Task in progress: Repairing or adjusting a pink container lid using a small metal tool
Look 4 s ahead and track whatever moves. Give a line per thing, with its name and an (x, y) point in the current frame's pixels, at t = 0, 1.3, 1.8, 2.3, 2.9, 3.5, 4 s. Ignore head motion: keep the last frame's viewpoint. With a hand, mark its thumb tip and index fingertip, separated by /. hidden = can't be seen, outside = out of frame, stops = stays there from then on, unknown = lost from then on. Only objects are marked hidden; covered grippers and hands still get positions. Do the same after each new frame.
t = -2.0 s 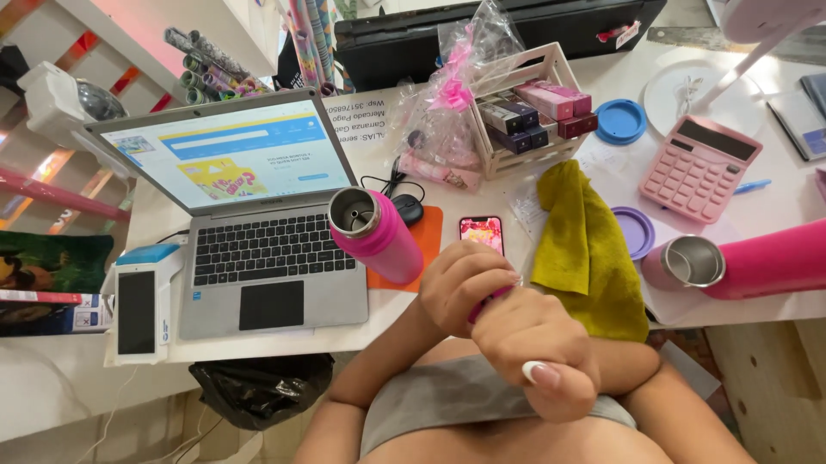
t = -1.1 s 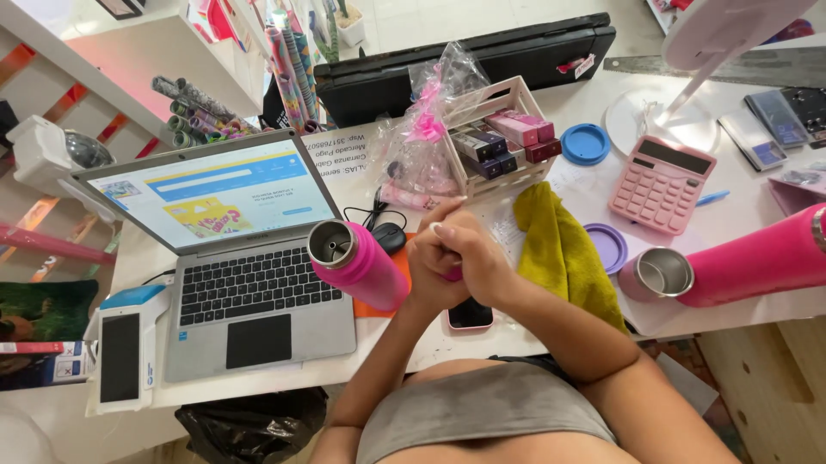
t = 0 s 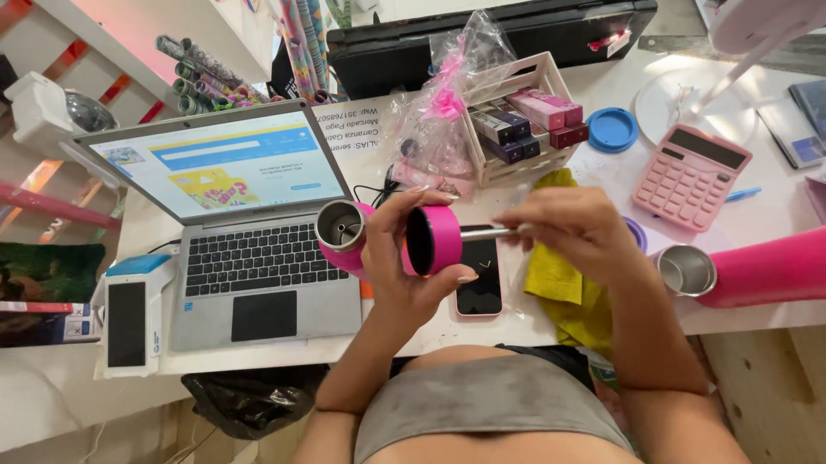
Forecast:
pink lid with black interior: (434, 240) (470, 180) (466, 162) (472, 173) (463, 185) (448, 195) (447, 204)
bent metal straw: (497, 232) (500, 212) (488, 195) hidden hidden (490, 223) hidden
left hand: (482, 276)/(418, 192) (504, 170)/(455, 121) (449, 132)/(457, 112) (487, 149)/(467, 127) (491, 163)/(451, 145) (479, 177)/(439, 156) (480, 186)/(428, 164)
right hand: (526, 229)/(506, 220) (500, 223)/(498, 194) (488, 200)/(489, 186) (487, 202)/(485, 191) (490, 209)/(479, 214) (483, 220)/(479, 205) (486, 226)/(468, 225)

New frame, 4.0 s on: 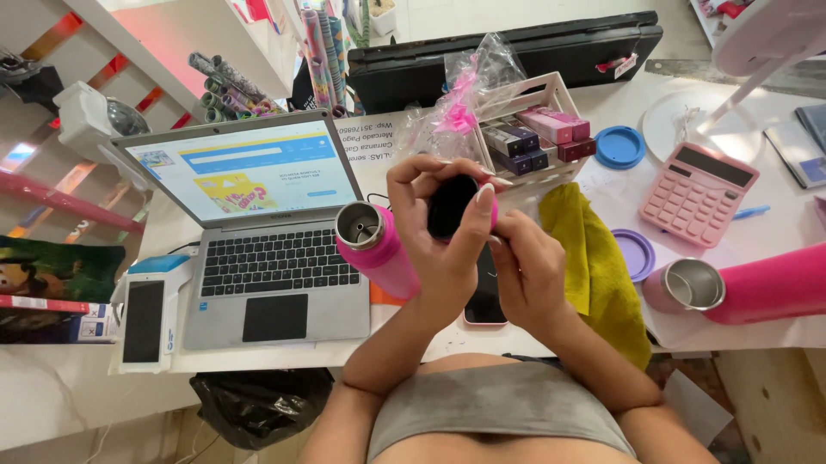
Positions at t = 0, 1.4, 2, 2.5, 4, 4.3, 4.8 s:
pink lid with black interior: (461, 208) (500, 190) (527, 217) (474, 205) (502, 218) (512, 181) (483, 172)
bent metal straw: hidden (506, 245) hidden hidden hidden (520, 251) (530, 228)
left hand: (492, 191)/(443, 171) (534, 166)/(527, 149) (572, 205)/(583, 224) (420, 131)/(541, 183) (484, 171)/(557, 183) (519, 209)/(521, 121) (490, 163)/(482, 134)
right hand: (496, 232)/(479, 231) (517, 245)/(511, 282) (535, 260)/(528, 296) (491, 234)/(503, 257) (513, 241)/(507, 267) (527, 237)/(509, 259) (540, 258)/(557, 211)

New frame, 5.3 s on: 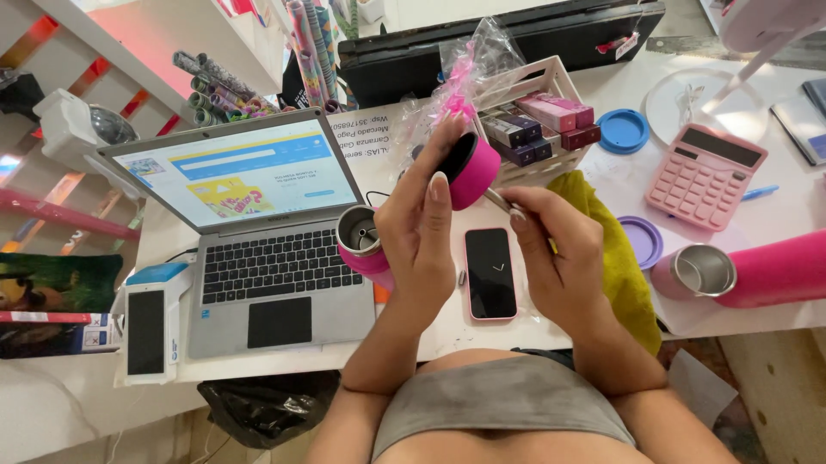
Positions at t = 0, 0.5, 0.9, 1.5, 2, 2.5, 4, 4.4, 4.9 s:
pink lid with black interior: (467, 170) (463, 187) (486, 246) (494, 248) (500, 243) (505, 209) (477, 206) (486, 208) (500, 218)
bent metal straw: (511, 210) (488, 228) hidden hidden hidden hidden hidden hidden hidden
left hand: (437, 179)/(452, 121) (403, 166)/(449, 99) (436, 256)/(520, 172) (452, 248)/(542, 202) (501, 260)/(543, 196) (536, 225)/(521, 158) (505, 199)/(486, 160) (528, 197)/(462, 145) (532, 243)/(524, 171)
right hand: (519, 209)/(501, 185) (490, 230)/(477, 229) (465, 243)/(477, 208) (475, 249)/(472, 222) (511, 248)/(504, 249) (520, 239)/(540, 267) (488, 241)/(486, 264) (494, 252)/(496, 245) (519, 254)/(522, 292)

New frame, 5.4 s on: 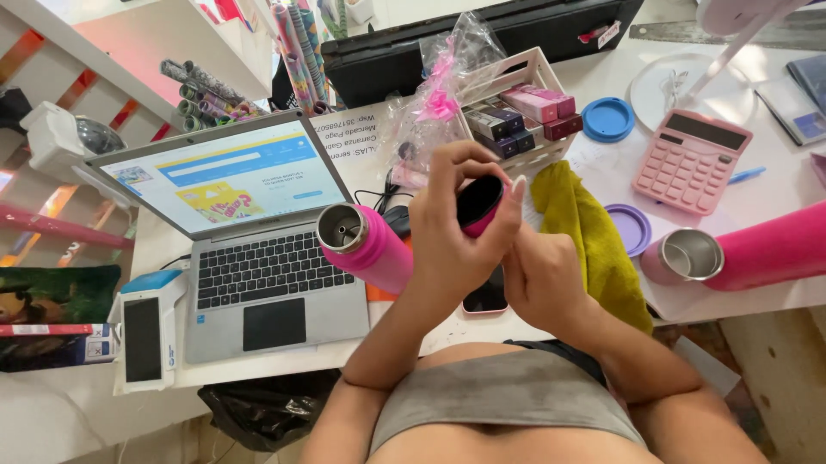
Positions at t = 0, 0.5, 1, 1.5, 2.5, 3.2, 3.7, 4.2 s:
pink lid with black interior: (480, 206) (477, 232) (459, 290) (458, 257) (456, 148) (465, 128) (473, 132) (500, 149)
bent metal straw: hidden hidden hidden hidden (495, 196) (469, 219) (481, 227) (489, 231)
left hand: (524, 186)/(490, 159) (483, 229)/(504, 215) (476, 275)/(446, 269) (475, 285)/(459, 285) (453, 237)/(412, 124) (451, 164)/(441, 101) (462, 174)/(452, 109) (468, 186)/(472, 108)
right hand: (504, 243)/(514, 264) (496, 246)/(506, 273) (496, 269)/(499, 269) (502, 295)/(513, 299) (495, 172)/(497, 214) (506, 261)/(454, 177) (522, 280)/(458, 177) (506, 285)/(449, 174)

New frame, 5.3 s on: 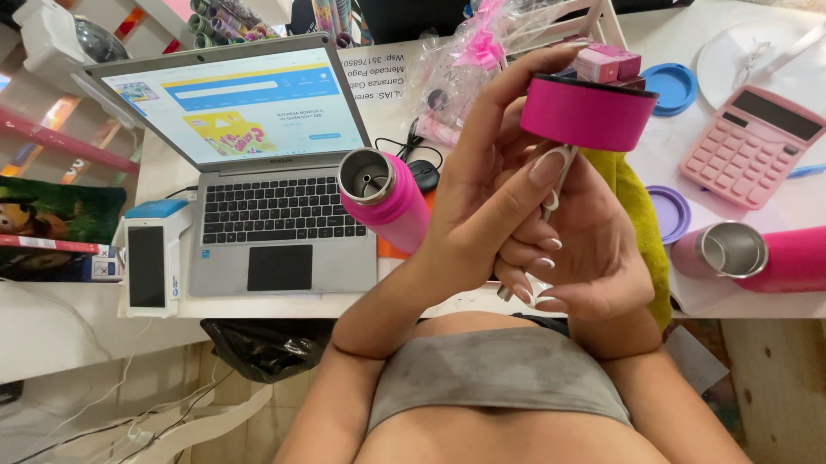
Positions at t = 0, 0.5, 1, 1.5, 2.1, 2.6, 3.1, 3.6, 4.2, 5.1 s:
pink lid with black interior: (589, 111) (587, 109) (582, 107) (578, 107) (579, 109) (611, 170) (616, 183) (614, 184) (596, 168) (471, 226)
left hand: (552, 156)/(564, 55) (550, 152)/(560, 57) (543, 151)/(558, 57) (543, 152)/(554, 57) (544, 152)/(555, 60) (565, 212)/(592, 95) (561, 231)/(593, 110) (564, 230)/(591, 111) (553, 214)/(568, 105) (483, 214)/(509, 185)
right hand: (579, 234)/(564, 172) (580, 240)/(571, 184) (563, 241)/(559, 194) (569, 245)/(569, 203) (537, 300)/(547, 230) (542, 324)/(551, 240) (546, 321)/(549, 256) (548, 326)/(550, 255) (543, 314)/(541, 244) (515, 253)/(507, 226)

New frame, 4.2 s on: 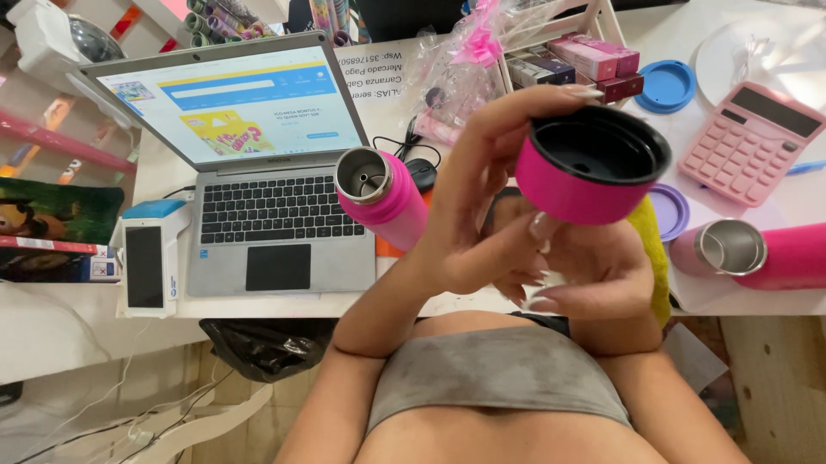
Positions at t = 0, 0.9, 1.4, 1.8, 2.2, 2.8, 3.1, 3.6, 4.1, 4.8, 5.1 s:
pink lid with black interior: (592, 164) (468, 223) (539, 165) (521, 127) (490, 153) (475, 156) (494, 160) (528, 217) (511, 227) (474, 248) (462, 307)
bent metal straw: hidden hidden hidden (530, 189) (513, 204) (516, 226) hidden hidden hidden hidden (490, 299)
left hand: (550, 211)/(564, 100) (479, 210)/(505, 181) (514, 233)/(509, 130) (498, 168)/(493, 111) (480, 167)/(484, 82) (480, 165)/(497, 103) (513, 174)/(507, 98) (590, 249)/(541, 160) (530, 249)/(575, 211) (496, 239)/(487, 234) (496, 329)/(464, 294)
right hand: (541, 311)/(537, 240) (512, 250)/(504, 223) (560, 207)/(537, 213) (537, 181)/(520, 204) (521, 193)/(499, 216) (511, 208)/(488, 210) (511, 192)/(518, 203) (549, 233)/(560, 218) (553, 231)/(553, 249) (516, 243)/(541, 261) (499, 287)/(523, 268)

